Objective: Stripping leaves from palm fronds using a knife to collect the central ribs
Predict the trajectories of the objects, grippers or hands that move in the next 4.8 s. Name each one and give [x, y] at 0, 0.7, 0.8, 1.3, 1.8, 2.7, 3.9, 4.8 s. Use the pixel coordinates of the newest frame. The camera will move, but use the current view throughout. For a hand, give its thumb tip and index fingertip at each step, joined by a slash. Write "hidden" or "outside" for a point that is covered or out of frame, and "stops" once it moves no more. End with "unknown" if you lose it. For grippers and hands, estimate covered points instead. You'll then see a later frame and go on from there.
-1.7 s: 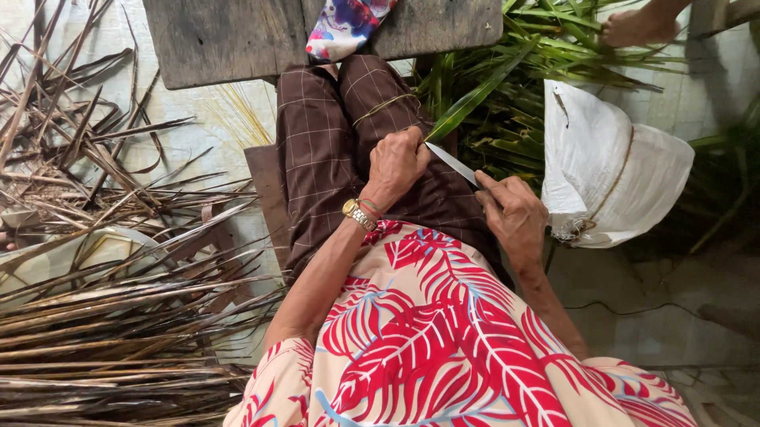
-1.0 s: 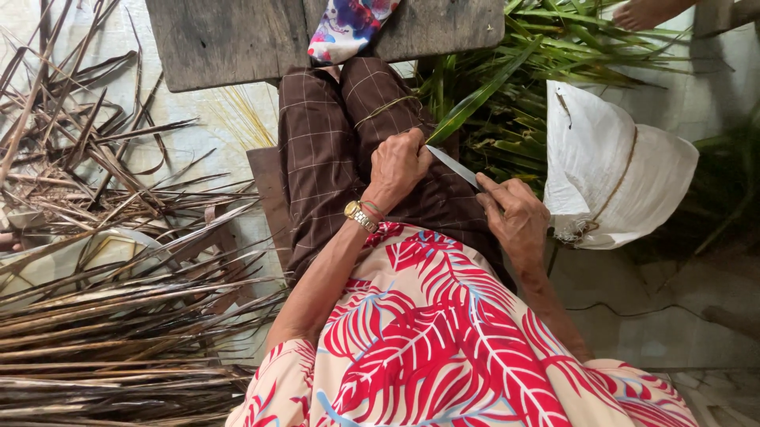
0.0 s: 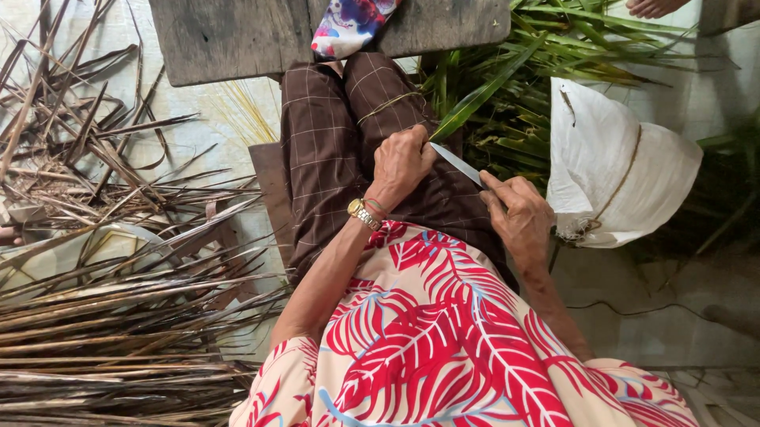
purple-handled knife: [473, 174] [470, 165] [466, 161] [491, 103] [489, 96] [511, 103] [502, 139] [517, 113]
green palm leaflet with central rib: [477, 98] [475, 89] [475, 83] [486, 81] [472, 96] [425, 158] [503, 88] [516, 107]
left hand: [428, 148]/[420, 147] [426, 144]/[420, 144] [428, 145]/[422, 144] [440, 154]/[434, 147] [434, 141]/[435, 131] [334, 213]/[330, 209] [456, 145]/[454, 139] [470, 154]/[475, 151]
right hand: [485, 191]/[484, 170] [478, 181]/[479, 160] [473, 175]/[474, 156] [498, 121]/[502, 101] [501, 117]/[500, 97] [515, 116]/[521, 104] [492, 145]/[473, 144] [504, 120]/[508, 131]

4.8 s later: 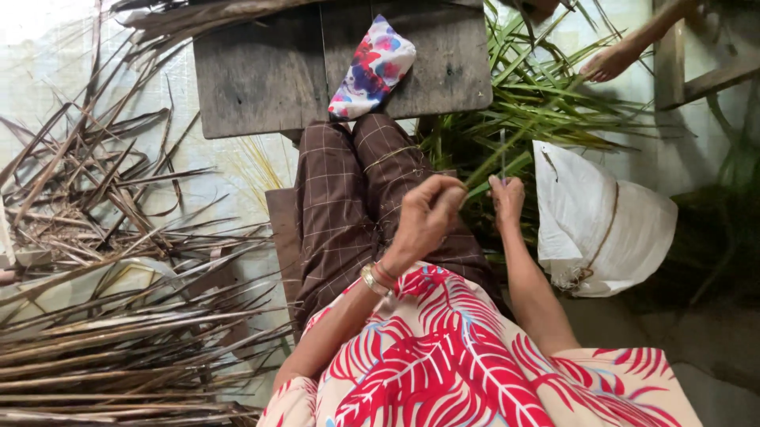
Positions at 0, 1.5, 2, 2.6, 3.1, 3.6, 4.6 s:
purple-handled knife: [502, 168] [429, 188] [428, 178] stops
green palm leaflet with central rib: [499, 157] [443, 132] [435, 147] [433, 158] [423, 170] [420, 180] [418, 182]
left hand: [463, 196]/[467, 193] [409, 187]/[413, 187] [384, 231]/[388, 232] [400, 203]/[405, 205] [375, 233]/[377, 230] [378, 230]/[381, 230] [378, 238]/[381, 243]
right hand: [492, 174]/[496, 184] [421, 187]/[420, 178] [424, 183]/[425, 177] stops

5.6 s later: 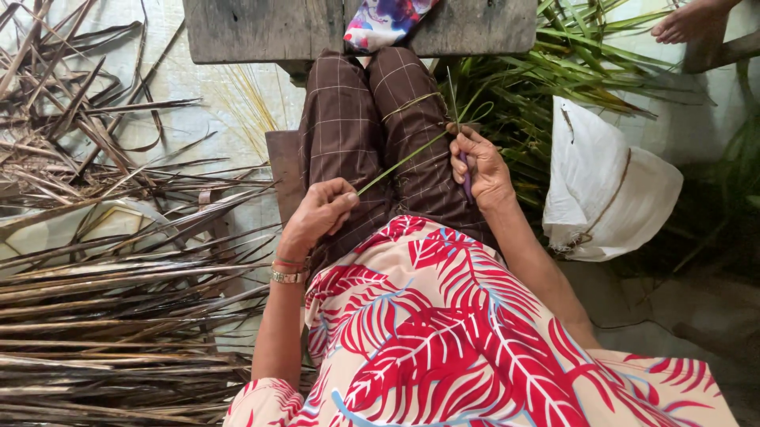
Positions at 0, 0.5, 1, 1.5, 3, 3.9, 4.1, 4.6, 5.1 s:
purple-handled knife: [458, 130] [462, 129] [536, 136] [566, 127] [443, 151] [444, 150] [446, 148] [450, 144] [448, 141]
green palm leaflet with central rib: [410, 158] [415, 162] [388, 152] [457, 148] [484, 101] [485, 105] [481, 108] [459, 124] [473, 111]
left hand: [355, 198]/[357, 203] [367, 206]/[367, 212] [370, 178]/[374, 179] [394, 190]/[395, 193] [435, 148]/[436, 148] [435, 147]/[432, 146] [438, 151]/[436, 153] [412, 176]/[408, 179] [427, 157]/[427, 159]
right hand: [455, 133]/[454, 129] [462, 128]/[457, 123] [531, 120]/[530, 110] [571, 101]/[568, 89] [442, 161]/[440, 145] [446, 159]/[443, 142] [444, 157]/[442, 143] [446, 148]/[445, 138] [445, 150]/[443, 137]

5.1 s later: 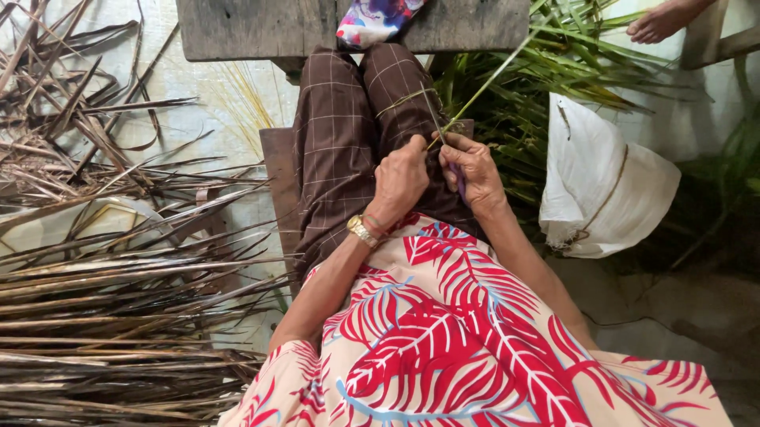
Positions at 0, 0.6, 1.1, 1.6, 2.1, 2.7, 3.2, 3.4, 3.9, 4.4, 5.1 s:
purple-handled knife: [443, 138] [445, 135] [443, 141] [444, 136] [446, 138] [444, 136] [452, 134] [471, 134] [464, 149] [480, 133] [519, 121]
green palm leaflet with central rib: [467, 108] [442, 134] [448, 129] [433, 143] [431, 150] [436, 145] [419, 168] [415, 183] [416, 174] [420, 181] [435, 177]
left hand: [422, 154]/[422, 156] [368, 193]/[373, 198] [417, 158]/[417, 157] [366, 197]/[369, 198] [405, 174]/[408, 173] [421, 161]/[425, 161] [390, 202]/[395, 206] [378, 217]/[383, 223] [401, 193]/[402, 192] [399, 199]/[402, 200] [393, 206]/[397, 211]
right hand: [440, 146]/[438, 134] [441, 142]/[440, 133] [438, 146]/[438, 137] [439, 143]/[441, 136] [441, 145]/[440, 136] [441, 145]/[438, 137] [448, 140]/[444, 132] [468, 129]/[463, 118] [457, 153]/[451, 136] [477, 141]/[470, 124] [520, 119]/[512, 104]

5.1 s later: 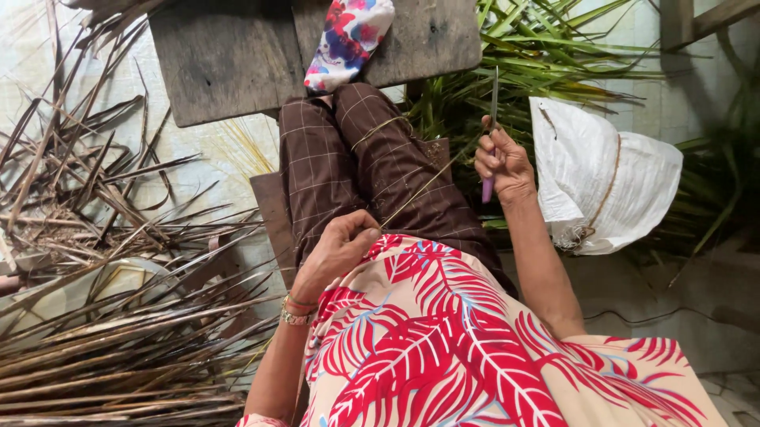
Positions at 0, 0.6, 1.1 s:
purple-handled knife: [492, 133] [465, 164] [481, 142]
right hand: [492, 131]/[482, 118] [464, 165]/[452, 159] [476, 140]/[468, 131]

